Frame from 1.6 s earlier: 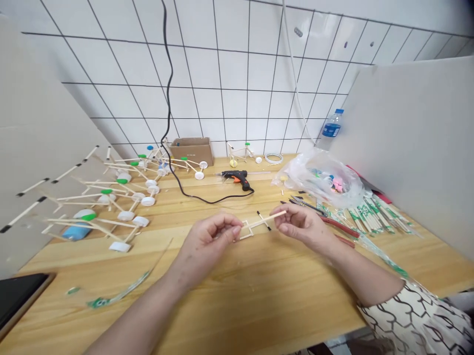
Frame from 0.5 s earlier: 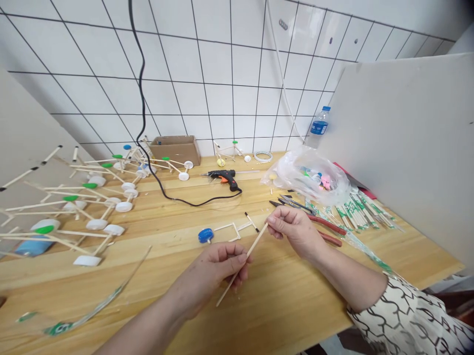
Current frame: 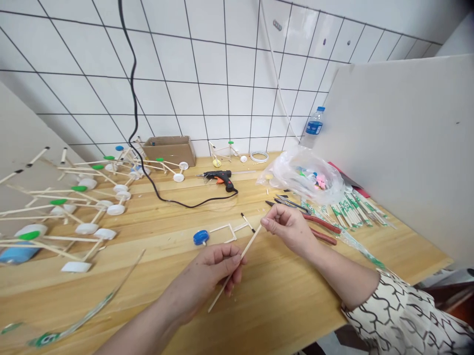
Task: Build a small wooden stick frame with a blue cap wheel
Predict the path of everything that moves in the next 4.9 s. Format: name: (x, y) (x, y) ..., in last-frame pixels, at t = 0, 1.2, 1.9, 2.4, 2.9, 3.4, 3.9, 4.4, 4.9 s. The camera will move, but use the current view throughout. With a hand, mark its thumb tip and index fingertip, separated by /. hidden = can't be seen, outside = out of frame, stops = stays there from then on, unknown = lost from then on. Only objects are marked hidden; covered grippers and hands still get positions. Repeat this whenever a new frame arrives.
thin wooden stick: (236, 266) (233, 250) (221, 225) (218, 222) (222, 224) stops
red-handled pliers: (311, 222) (294, 216) (269, 208) (263, 214) (262, 218) (262, 218) (264, 219) stops
left hand: (245, 255)/(245, 267) (239, 246)/(240, 255) (223, 230)/(222, 243) (220, 230)/(219, 238) (220, 232)/(220, 243) (221, 233)/(221, 242) (222, 232)/(223, 242) (224, 232)/(224, 241) (220, 230)/(224, 238)
right hand: (261, 219)/(268, 225) (300, 223)/(308, 229) (279, 227)/(271, 214) (275, 243)/(263, 224) (271, 244)/(264, 234) (272, 242)/(266, 235) (268, 239)/(262, 237) (267, 234)/(268, 243) (266, 232)/(265, 242)

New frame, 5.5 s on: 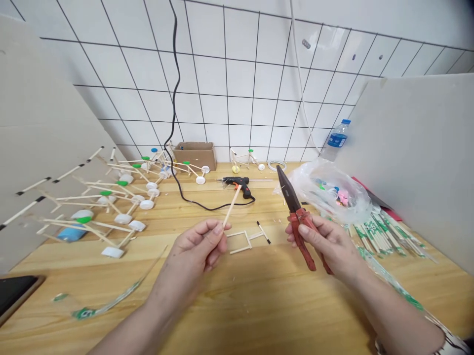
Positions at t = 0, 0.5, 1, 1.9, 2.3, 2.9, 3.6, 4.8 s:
thin wooden stick: (227, 215) (231, 221) (225, 214) (243, 233) (245, 228) (247, 230) (247, 227) (263, 216)
red-handled pliers: (298, 215) (278, 232) (273, 243) (272, 249) (269, 251) (268, 252) (267, 250) (276, 237)
left hand: (228, 224)/(229, 227) (234, 231)/(234, 228) (229, 224)/(228, 228) (236, 233)/(242, 243) (243, 239)/(241, 248) (245, 241)/(242, 250) (245, 240)/(244, 248) (263, 222)/(259, 233)
right hand: (303, 223)/(294, 221) (284, 256)/(277, 246) (280, 265)/(279, 264) (281, 273)/(281, 274) (277, 273)/(279, 274) (274, 275)/(279, 275) (275, 272)/(269, 252) (284, 259)/(275, 247)

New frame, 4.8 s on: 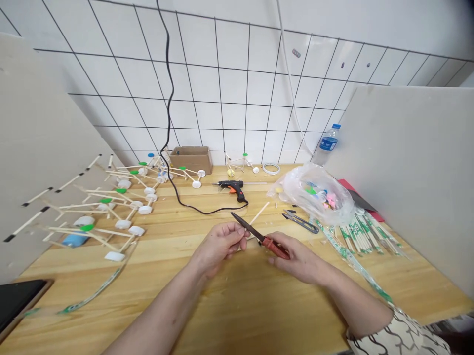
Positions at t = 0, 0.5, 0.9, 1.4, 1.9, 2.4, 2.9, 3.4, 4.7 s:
thin wooden stick: (252, 223) (246, 227) (250, 223) (252, 224) (253, 224) (253, 224) (254, 225) (254, 225) (251, 237)
left hand: (251, 229)/(248, 238) (243, 225)/(245, 234) (249, 229)/(248, 238) (249, 231)/(247, 242) (250, 232)/(247, 242) (247, 231)/(243, 247) (250, 232)/(248, 243) stops
right hand: (271, 260)/(263, 250) (275, 258)/(266, 252) (275, 260)/(266, 254) (279, 264)/(275, 259) (280, 266)/(272, 259) (274, 263)/(263, 247) (279, 267)/(269, 257) (278, 266)/(273, 260) (277, 263)/(273, 254)

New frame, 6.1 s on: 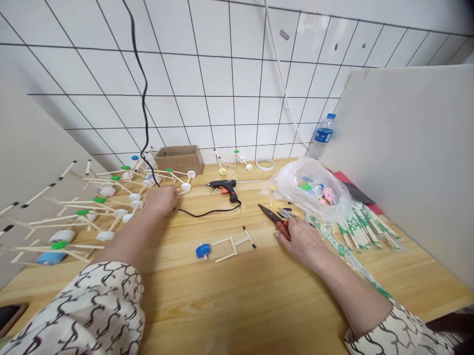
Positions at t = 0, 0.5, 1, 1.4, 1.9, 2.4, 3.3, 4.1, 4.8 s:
thin wooden stick: hidden (270, 232) (269, 245) (261, 245) (262, 247) (262, 247) (261, 253) (263, 262) (266, 241)
short wooden stick piece: (179, 193) (245, 253) (250, 241) hidden hidden hidden hidden hidden hidden
left hand: (178, 193)/(173, 197) (257, 250)/(250, 256) (252, 239)/(258, 241) (261, 249)/(261, 250) (259, 251)/(263, 252) (264, 255)/(263, 255) (263, 256)/(261, 250) (255, 248)/(256, 252) (251, 241)/(248, 247)
right hand: (278, 232)/(285, 229) (272, 241)/(268, 232) (265, 245)/(267, 250) (258, 250)/(262, 255) (259, 251)/(262, 256) (258, 255)/(261, 258) (262, 256)/(263, 266) (263, 250)/(262, 258) (263, 247)/(260, 239)

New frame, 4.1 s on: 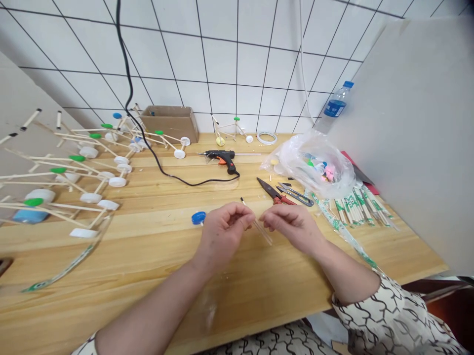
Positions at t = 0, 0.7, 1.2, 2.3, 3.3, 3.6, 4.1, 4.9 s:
thin wooden stick: (263, 231) (267, 211) (267, 215) (262, 222) (267, 214) (269, 214) (267, 224) (270, 216)
left hand: (256, 217)/(256, 220) (252, 209)/(249, 215) (245, 204)/(245, 205) (252, 208)/(253, 208) (269, 227)/(266, 233) (267, 227)/(267, 230) (254, 212)/(257, 213) (265, 220)/(269, 230)
right hand: (263, 219)/(262, 227) (264, 215)/(261, 209) (264, 215)/(265, 225) (259, 228)/(265, 239) (261, 218)/(263, 224) (262, 219)/(265, 227) (263, 226)/(264, 237) (265, 215)/(266, 220)

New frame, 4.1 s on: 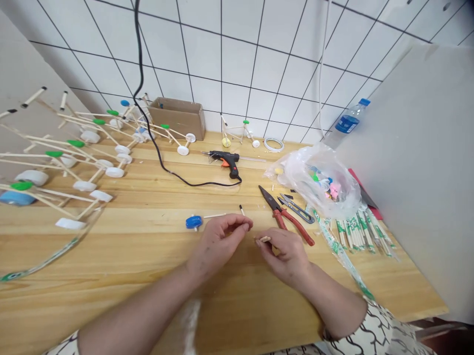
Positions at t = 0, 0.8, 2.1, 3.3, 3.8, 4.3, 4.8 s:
thin wooden stick: (264, 240) (268, 233) (272, 226) (269, 231) (271, 231) (267, 232) (266, 237)
left hand: (252, 226)/(255, 227) (263, 236)/(265, 248) (258, 226)/(260, 236) (263, 252)/(270, 254) (267, 254)/(273, 252) (267, 247)/(264, 257) (270, 249)/(263, 262)
right hand: (260, 241)/(259, 253) (263, 231)/(263, 235) (269, 224)/(269, 226) (268, 229)/(268, 232) (267, 231)/(268, 233) (260, 237)/(262, 243) (265, 229)/(266, 236)

